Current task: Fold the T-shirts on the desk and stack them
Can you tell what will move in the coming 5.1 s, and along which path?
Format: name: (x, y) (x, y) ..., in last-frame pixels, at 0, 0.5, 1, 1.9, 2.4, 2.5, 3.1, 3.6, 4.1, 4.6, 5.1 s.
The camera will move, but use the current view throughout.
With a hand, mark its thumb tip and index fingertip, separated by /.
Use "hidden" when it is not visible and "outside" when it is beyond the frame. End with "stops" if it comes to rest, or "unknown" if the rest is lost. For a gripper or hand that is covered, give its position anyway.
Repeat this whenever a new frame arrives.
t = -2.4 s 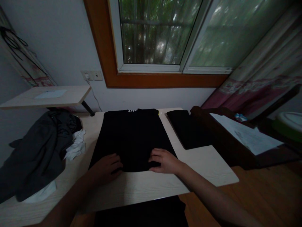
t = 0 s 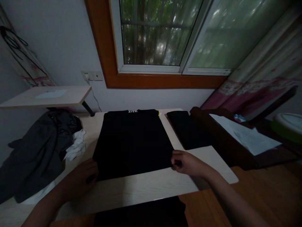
black sleeveless T-shirt with white and yellow print: (133, 139) (133, 140) (133, 141) (133, 141) (134, 142) (134, 141) (134, 142) (134, 149) (134, 150) (133, 150) (125, 151)
left hand: (92, 178)/(94, 180) (105, 167)/(102, 170) (130, 136)/(130, 129) (105, 136)/(104, 130) (102, 137)/(102, 131) (102, 136)/(102, 132) (100, 145)/(101, 136) (98, 155)/(101, 147) (99, 148)/(101, 139) (100, 140)/(102, 135) (99, 141)/(102, 138)
right hand: (179, 166)/(175, 168) (169, 159)/(166, 161) (137, 136)/(140, 127) (162, 132)/(162, 126) (165, 132)/(165, 128) (164, 133)/(165, 129) (167, 144)/(165, 139) (172, 160)/(165, 146) (168, 145)/(165, 140) (164, 144)/(163, 142) (147, 132)/(146, 130)

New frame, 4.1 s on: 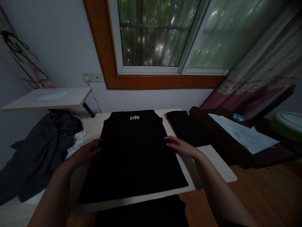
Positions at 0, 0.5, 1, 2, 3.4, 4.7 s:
black sleeveless T-shirt with white and yellow print: (134, 150) (133, 150) (125, 151) (124, 150) (123, 149) (115, 149)
left hand: (100, 148)/(102, 140) (100, 141)/(102, 136) (99, 142)/(102, 139) (124, 158)/(127, 148) (132, 165)/(136, 163) (87, 169)/(91, 158)
right hand: (167, 144)/(164, 140) (163, 143)/(162, 142) (146, 132)/(145, 130) (149, 119)/(146, 118) (152, 116)/(152, 113) (129, 123)/(128, 118)

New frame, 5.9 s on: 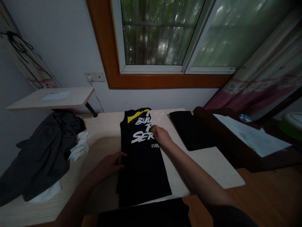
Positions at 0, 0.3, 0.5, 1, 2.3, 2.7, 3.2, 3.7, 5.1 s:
black sleeveless T-shirt with white and yellow print: (141, 150) (141, 150) (141, 150) (141, 151) (137, 138) stops
left hand: (122, 166)/(127, 156) (122, 173)/(128, 158) (124, 177)/(130, 162) (122, 188)/(127, 185) (120, 126)/(122, 121) (124, 136)/(124, 130) (123, 149)/(124, 139) (123, 149)/(125, 140) (119, 162)/(120, 157)
right hand: (154, 132)/(152, 127) (153, 134)/(152, 129) (147, 141)/(144, 138) (140, 144)/(135, 140) (148, 121)/(148, 117) (138, 147)/(138, 142) (136, 167)/(137, 165) (141, 170)/(139, 168) (155, 167)/(151, 166)

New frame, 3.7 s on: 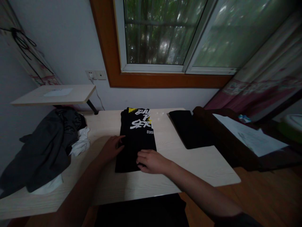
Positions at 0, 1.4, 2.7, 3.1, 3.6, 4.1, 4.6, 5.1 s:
black sleeveless T-shirt with white and yellow print: (137, 136) (136, 135) (136, 138) (136, 138) (137, 144) (138, 155) (138, 155) (141, 164)
left hand: (123, 146)/(125, 137) (119, 157)/(120, 153) (118, 167)/(120, 170) (120, 155)/(124, 148) (117, 169)/(124, 164) (123, 157)/(125, 156) (125, 123)/(126, 122) (125, 127)/(125, 129)
right hand: (140, 166)/(138, 164) (153, 164)/(150, 162) (154, 162)/(157, 165) (151, 141)/(151, 132) (158, 149)/(153, 150) (155, 152)/(154, 150) (153, 140)/(151, 132) (157, 150)/(152, 142)

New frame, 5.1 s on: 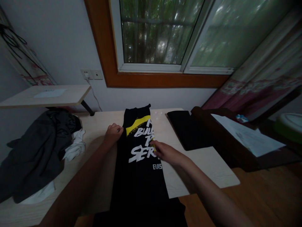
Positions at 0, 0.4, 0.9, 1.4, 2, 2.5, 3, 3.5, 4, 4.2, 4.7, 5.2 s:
black sleeveless T-shirt with white and yellow print: (139, 167) (139, 169) (140, 169) (139, 169) (140, 169) (140, 169) (139, 169) (138, 168) (138, 168) (138, 168) (138, 167) (136, 160)
left hand: (122, 128)/(122, 131) (129, 130)/(127, 129) (129, 130)/(130, 129) (133, 134)/(136, 135) (133, 134)/(136, 135) (133, 132)/(135, 131) (130, 129)/(132, 127) (119, 127)/(116, 122) (116, 129)/(116, 123) (115, 132)/(115, 127) (119, 132)/(117, 126) (120, 126)/(120, 121)
right hand: (155, 152)/(150, 144) (152, 142)/(149, 137) (146, 121)/(141, 114) (145, 122)/(141, 120) (156, 119)/(154, 113) unknown

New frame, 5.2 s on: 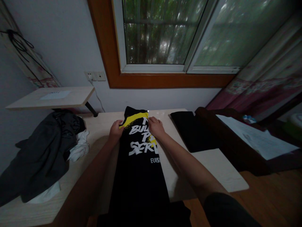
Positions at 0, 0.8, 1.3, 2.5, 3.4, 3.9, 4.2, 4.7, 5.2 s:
black sleeveless T-shirt with white and yellow print: (139, 162) (140, 157) (140, 157) (139, 157) (139, 157) (138, 157) (138, 156) (138, 156) (138, 149)
left hand: (123, 127)/(123, 122) (118, 129)/(120, 125) (119, 129)/(124, 125) (119, 130)/(123, 122) (137, 136)/(138, 130) (123, 136)/(123, 128) (121, 139)/(124, 131) (122, 140)/(126, 134) (124, 133)/(126, 128)
right hand: (150, 124)/(147, 119) (126, 155)/(122, 155) (122, 157)/(120, 157) (120, 176)/(119, 178) (141, 137)/(140, 129) (153, 134)/(152, 127) (156, 138)/(153, 131) (152, 140)/(150, 133) (151, 132)/(149, 126)

